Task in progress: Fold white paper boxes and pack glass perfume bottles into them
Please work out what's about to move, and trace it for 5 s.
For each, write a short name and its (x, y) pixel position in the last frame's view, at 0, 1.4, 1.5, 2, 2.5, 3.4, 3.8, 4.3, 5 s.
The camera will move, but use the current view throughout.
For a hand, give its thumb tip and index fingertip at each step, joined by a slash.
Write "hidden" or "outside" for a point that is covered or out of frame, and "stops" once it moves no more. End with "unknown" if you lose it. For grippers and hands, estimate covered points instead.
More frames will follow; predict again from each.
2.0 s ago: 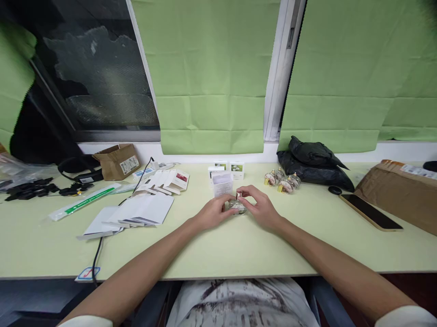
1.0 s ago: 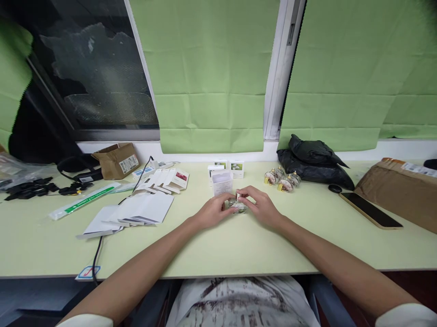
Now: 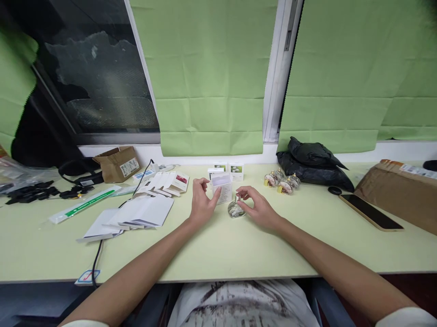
white paper box with flower picture: (222, 188) (227, 191) (227, 191) (228, 191) (230, 194) (230, 194) (231, 191) stops
round glass perfume bottle: (236, 209) (243, 206) (243, 206) (242, 206) (243, 206) (242, 203) (242, 204) (242, 205) (240, 198)
left hand: (219, 189)/(209, 181) (229, 198)/(224, 189) (229, 198)/(224, 190) (231, 199)/(225, 190) (237, 212)/(228, 185) (233, 205)/(228, 189) (229, 199)/(225, 188) (230, 199)/(226, 190) (230, 199)/(228, 192)
right hand: (240, 202)/(237, 194) (245, 197)/(249, 193) (244, 197)/(247, 192) (244, 199)/(245, 191) (246, 198)/(241, 189) (240, 204)/(245, 200) (242, 202)/(244, 200) (241, 201)/(242, 198) (245, 196)/(246, 196)

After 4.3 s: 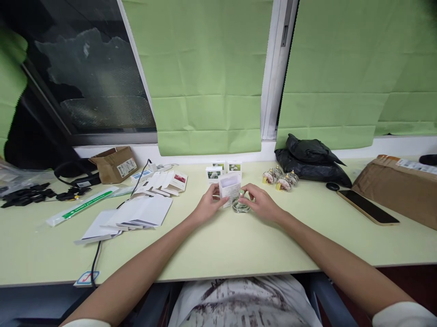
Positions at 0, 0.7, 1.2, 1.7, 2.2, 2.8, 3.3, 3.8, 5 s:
white paper box with flower picture: (230, 189) (231, 189) (237, 192) (236, 193) (235, 196) (236, 200) stops
round glass perfume bottle: (240, 203) (239, 196) (239, 191) (237, 192) (235, 194) (234, 192) (234, 191) (233, 192) hidden
left hand: (229, 197)/(225, 189) (229, 197)/(227, 190) (226, 199)/(230, 189) (229, 201)/(232, 190) (235, 202)/(233, 199) (238, 203)/(239, 190) stops
right hand: (240, 199)/(241, 197) (243, 195)/(244, 194) (246, 194)/(246, 187) (243, 198)/(242, 189) (240, 200)/(240, 188) (244, 194)/(240, 178) (244, 193)/(237, 178) (243, 194)/(236, 180) (240, 199)/(236, 192)

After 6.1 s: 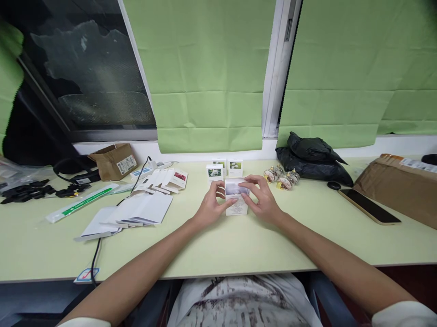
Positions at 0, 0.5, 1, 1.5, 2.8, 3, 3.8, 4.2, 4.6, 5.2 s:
left hand: (235, 199)/(227, 186) (232, 198)/(228, 185) (233, 199)/(224, 186) (233, 199)/(232, 192) (228, 193)/(231, 192) (225, 192)/(231, 192) (227, 194)/(230, 190) (227, 195)/(231, 193) (232, 200)/(231, 193) (232, 203)/(228, 193)
right hand: (245, 194)/(240, 187) (247, 191)/(243, 185) (245, 194)/(243, 194) (246, 194)/(243, 194) (250, 188)/(246, 178) (250, 187)/(245, 180) (247, 192)/(243, 191) (247, 193)/(242, 193) (246, 195)/(242, 194) (245, 195)/(246, 195)

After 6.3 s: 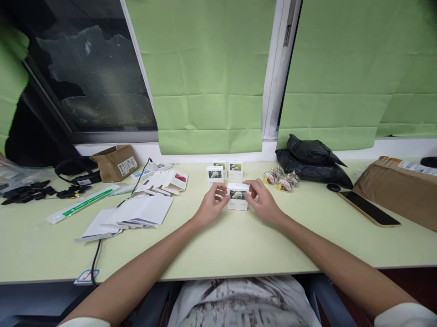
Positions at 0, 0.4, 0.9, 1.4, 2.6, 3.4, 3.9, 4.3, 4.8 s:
white paper box with flower picture: (238, 197) (238, 196) (239, 190) (242, 186) (241, 180) (238, 178) stops
left hand: (230, 195)/(226, 191) (227, 191)/(224, 190) (220, 188)/(218, 186) (210, 184)/(207, 181) (212, 186)/(209, 176) (218, 191)/(215, 177) stops
right hand: (247, 194)/(243, 185) (244, 197)/(244, 193) (245, 192)/(245, 185) (247, 190)/(248, 183) (246, 187)/(249, 183) (243, 196)/(241, 185) (241, 198)/(239, 185) (240, 197)/(239, 184) (238, 196)/(237, 184)

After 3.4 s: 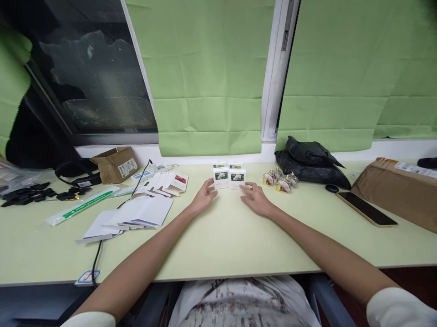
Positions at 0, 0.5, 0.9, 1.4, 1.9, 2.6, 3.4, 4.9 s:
left hand: (218, 192)/(215, 179) (218, 192)/(215, 178) (218, 193)/(213, 178) (219, 192)/(213, 178) (218, 191)/(212, 178) (215, 185)/(212, 179) (216, 190)/(211, 182) (217, 191)/(214, 194)

